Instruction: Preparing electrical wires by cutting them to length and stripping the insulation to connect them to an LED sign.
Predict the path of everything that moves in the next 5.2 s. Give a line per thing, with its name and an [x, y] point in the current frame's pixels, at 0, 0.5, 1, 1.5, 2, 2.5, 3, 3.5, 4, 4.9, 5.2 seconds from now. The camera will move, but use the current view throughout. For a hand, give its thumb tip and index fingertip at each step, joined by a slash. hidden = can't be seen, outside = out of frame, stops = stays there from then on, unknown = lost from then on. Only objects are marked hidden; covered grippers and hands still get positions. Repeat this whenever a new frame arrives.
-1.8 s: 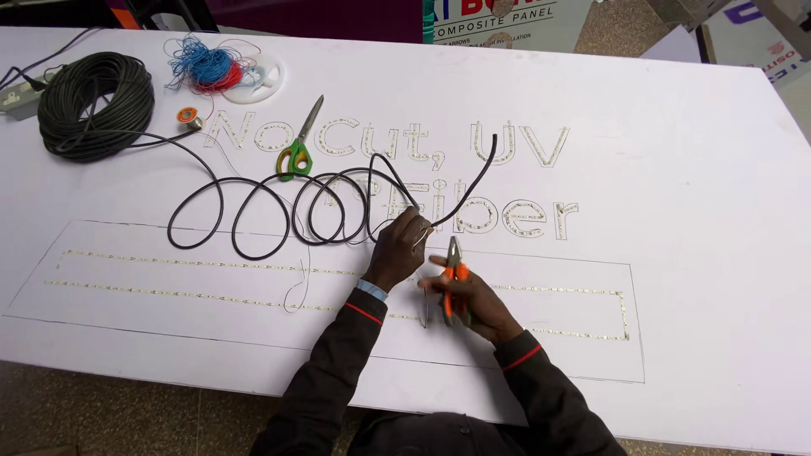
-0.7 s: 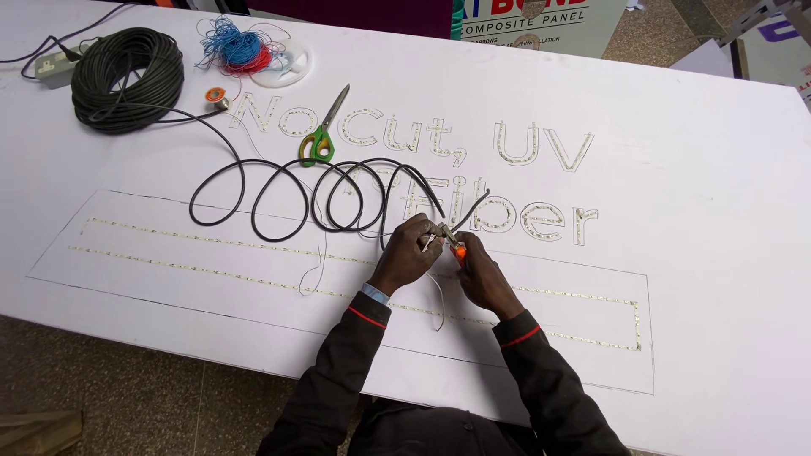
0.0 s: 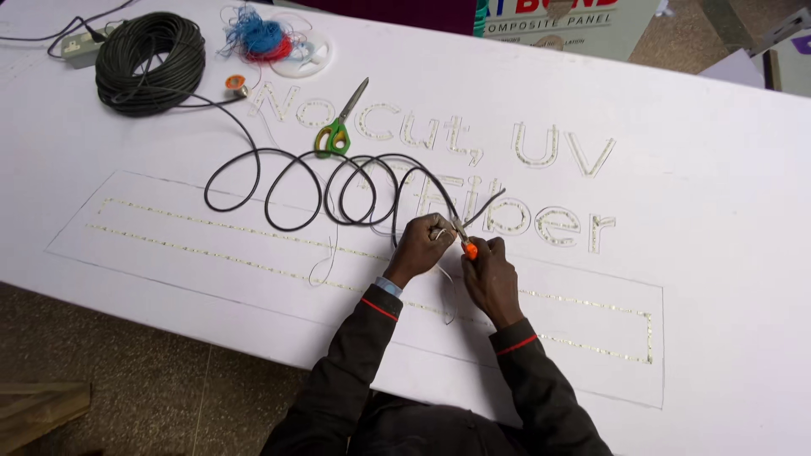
orange-handled pliers: [468, 246] [477, 251] [474, 256] [472, 243] [518, 239] [628, 242] [497, 282] [482, 280] [511, 252] [445, 240] [436, 217]
short black cable offcut: hidden hidden hidden hidden [565, 199] [658, 247] [653, 262] stops
thin inner wires: [440, 237] [449, 239] [446, 245] [446, 252] [429, 277] [421, 276] [434, 273] [434, 287] [402, 179] [412, 167] [407, 157]
left hand: [449, 239]/[453, 238] [462, 237]/[458, 241] [461, 244]/[447, 246] [460, 236]/[460, 244] [456, 269]/[454, 272] [432, 246]/[433, 248] [449, 260]/[452, 259] [444, 268]/[441, 274] [335, 174]/[336, 172] [413, 169]/[428, 171] [405, 145]/[417, 147]
right hand: [466, 260]/[470, 242] [478, 276]/[478, 242] [460, 269]/[463, 252] [460, 251]/[470, 252] [507, 250]/[518, 241] [604, 247]/[617, 233] [485, 297]/[483, 285] [489, 297]/[486, 286] [498, 271]/[503, 259] [446, 259]/[446, 244] [444, 239]/[440, 221]

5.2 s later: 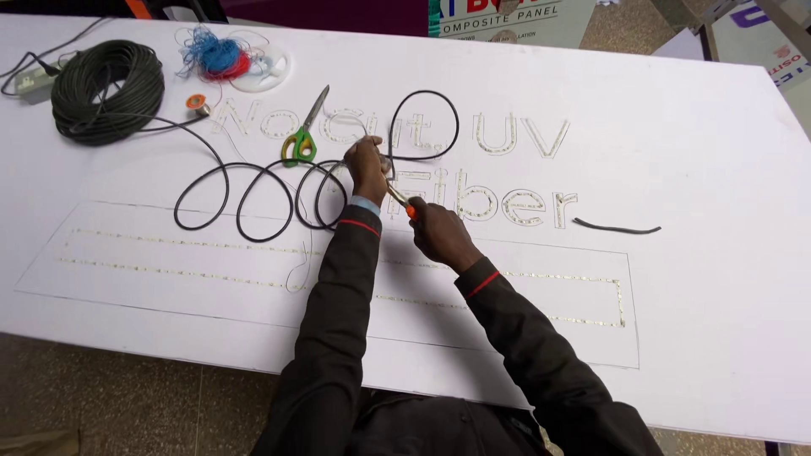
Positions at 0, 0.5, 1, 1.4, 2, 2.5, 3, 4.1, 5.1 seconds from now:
orange-handled pliers: [407, 206] [533, 287] [523, 256] [539, 208] [449, 217] [446, 218] [438, 219] [444, 216] [454, 211]
long black cable: [319, 196] [326, 188] [310, 182] [319, 202] [338, 200] [340, 201] [337, 202] [330, 208] [330, 205]
thin inner wires: [374, 152] [249, 133] [390, 134] [416, 141] [419, 156] [418, 157] [418, 161] [418, 160] [421, 176]
left hand: [370, 141]/[382, 141] [191, 93]/[190, 91] [376, 151]/[375, 147] [413, 199]/[417, 208] [426, 192]/[431, 193] [430, 210]/[432, 209] [422, 212]/[424, 214] [428, 204]/[429, 206] [441, 197]/[438, 202]
right hand: [417, 227]/[411, 210] [536, 289]/[518, 277] [508, 268]/[508, 248] [520, 209]/[520, 199] [440, 234]/[447, 212] [447, 238]/[446, 210] [442, 243]/[439, 217] [429, 223]/[442, 214] [438, 221]/[446, 225]

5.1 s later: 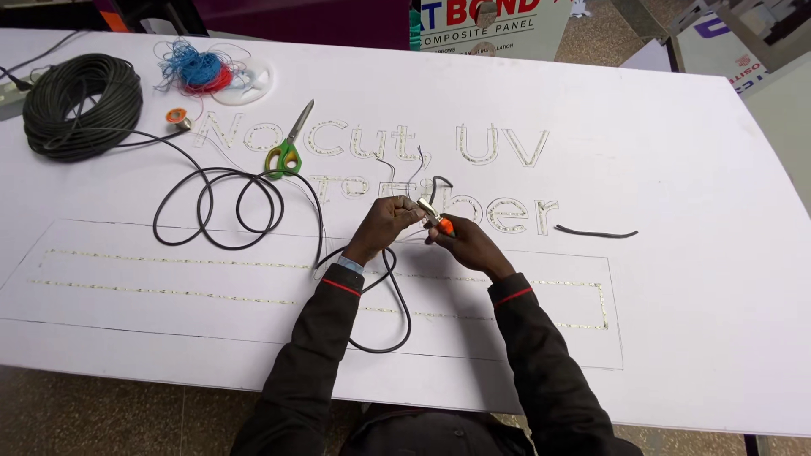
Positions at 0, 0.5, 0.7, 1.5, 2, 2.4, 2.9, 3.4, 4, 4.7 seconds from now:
orange-handled pliers: [441, 222] [430, 223] [434, 227] [506, 223] [437, 228] [445, 224] [508, 197] [542, 199] [456, 218] [432, 229]
long black cable: [319, 218] [318, 215] [319, 216] [317, 219] [315, 218] [312, 215] [320, 193] [347, 201] [297, 184] [273, 243]
thin inner wires: [408, 187] [399, 187] [403, 189] [412, 220] [409, 222] [412, 221] [418, 201] [425, 197] [442, 181] [376, 214]
left hand: [428, 208]/[425, 213] [418, 208]/[416, 220] [420, 212]/[421, 223] [410, 212]/[412, 199] [410, 217]/[410, 209] [425, 228]/[416, 212] [391, 219]/[376, 186] [293, 156]/[305, 150] [356, 180]/[357, 187] [374, 191]/[384, 208]
right hand: [425, 231]/[433, 235] [419, 230]/[425, 217] [418, 231]/[429, 226] [487, 228]/[493, 210] [442, 237]/[436, 221] [445, 233]/[449, 219] [493, 196]/[494, 198] [518, 201]/[522, 193] [438, 222]/[439, 221] [421, 238]/[427, 231]

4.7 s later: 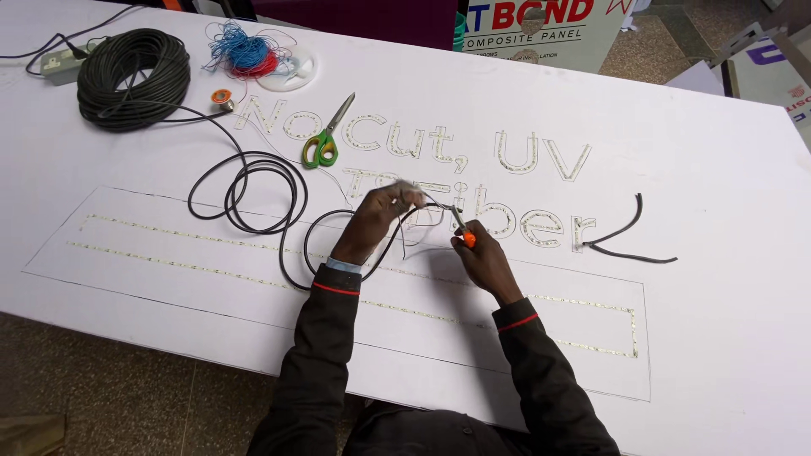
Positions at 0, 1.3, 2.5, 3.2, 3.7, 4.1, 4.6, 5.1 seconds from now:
orange-handled pliers: [465, 233] [538, 283] [488, 237] [484, 235] [479, 237] [479, 238] [433, 247] [418, 266]
long black cable: [308, 231] [332, 241] [299, 222] [300, 219] [299, 220] [297, 223] [286, 232] [287, 187]
thin inner wires: [416, 213] [354, 171] [439, 212] [451, 220] [450, 223] [450, 225] [362, 185] [319, 131]
left hand: [417, 189]/[424, 208] [315, 122]/[281, 95] [443, 207]/[450, 198] [455, 221]/[456, 231] [448, 228]/[452, 236] [455, 224]/[462, 229] [373, 151]/[394, 170] [290, 105]/[279, 99]
right hand: [453, 241]/[458, 235] [523, 295]/[520, 286] [478, 251]/[477, 233] [476, 249]/[479, 233] [475, 252]/[477, 237] [468, 248]/[474, 239] [423, 260]/[427, 249] [420, 280]/[418, 263]

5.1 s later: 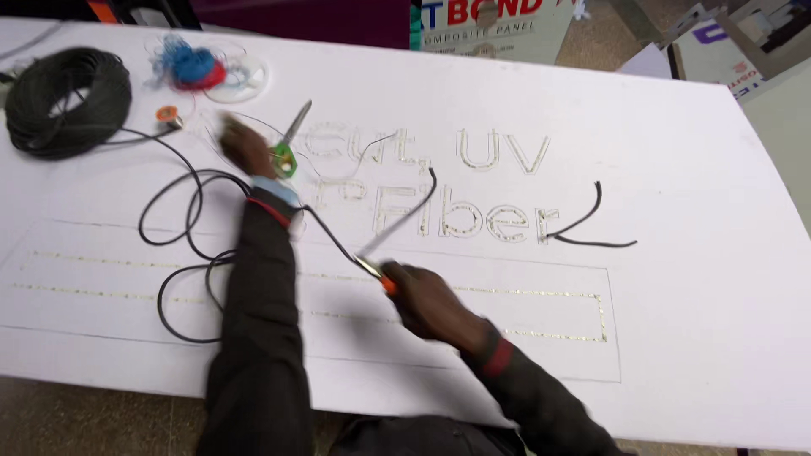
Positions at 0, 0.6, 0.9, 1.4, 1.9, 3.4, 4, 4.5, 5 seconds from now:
orange-handled pliers: [383, 280] [527, 272] [522, 243] [486, 250] [444, 254] [456, 253] [439, 267] [459, 224] [583, 205]
long black cable: [241, 209] [303, 235] [301, 217] [299, 225] [300, 224] [300, 226] [293, 237] [309, 225] [292, 229]
longer black cable offcut: hidden hidden hidden hidden hidden [475, 233] [469, 239] [471, 194] [536, 182]
thin inner wires: [272, 146] [330, 215] [350, 249] [372, 238] [399, 242] [425, 244] [405, 251] [422, 258] [388, 238]
left hand: [238, 121]/[226, 115] [323, 175]/[307, 182] [379, 199]/[374, 174] [394, 221]/[394, 224] [422, 240]/[423, 242] [439, 244]/[444, 233] [425, 258]/[418, 264] [445, 222]/[451, 223] [405, 224]/[413, 226]
right hand: [386, 295]/[383, 277] [506, 277]/[503, 267] [504, 240]/[498, 234] [474, 269]/[477, 241] [441, 269]/[442, 248] [441, 254]/[442, 255] [430, 279]/[431, 256] [455, 224]/[459, 218] [562, 197]/[569, 191]

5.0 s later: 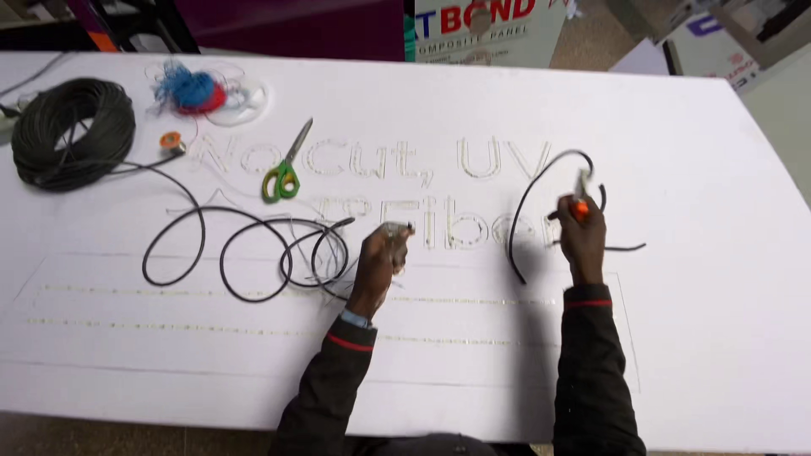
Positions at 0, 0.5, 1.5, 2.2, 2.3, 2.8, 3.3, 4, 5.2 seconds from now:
orange-handled pliers: [580, 204] [546, 239] [463, 259] [522, 208] [522, 216] [480, 239] [430, 258] [616, 343] [537, 228]
long black cable: [291, 243] [292, 248] [287, 247] [332, 229] [331, 234] [338, 274] [297, 252] [319, 263] [297, 265]
longer black cable offcut: [532, 184] [566, 204] stops
thin inner wires: [387, 247] [398, 264] [387, 248] [319, 208] [302, 199] [371, 214] [364, 177] [228, 218] [334, 205]
left hand: [403, 232]/[411, 234] [409, 258]/[411, 244] [406, 246]/[405, 241] [294, 182]/[283, 192] [255, 171]/[239, 183] [393, 219]/[403, 226] [391, 183]/[403, 186] [118, 196]/[129, 197] [408, 255]/[410, 255]
right hand: [558, 197]/[565, 190] [527, 248]/[535, 218] [468, 269]/[464, 255] [516, 211]/[527, 205] [515, 224]/[526, 218] [471, 251]/[476, 242] [426, 274]/[431, 260] [616, 346]/[588, 326] [527, 218]/[525, 212]

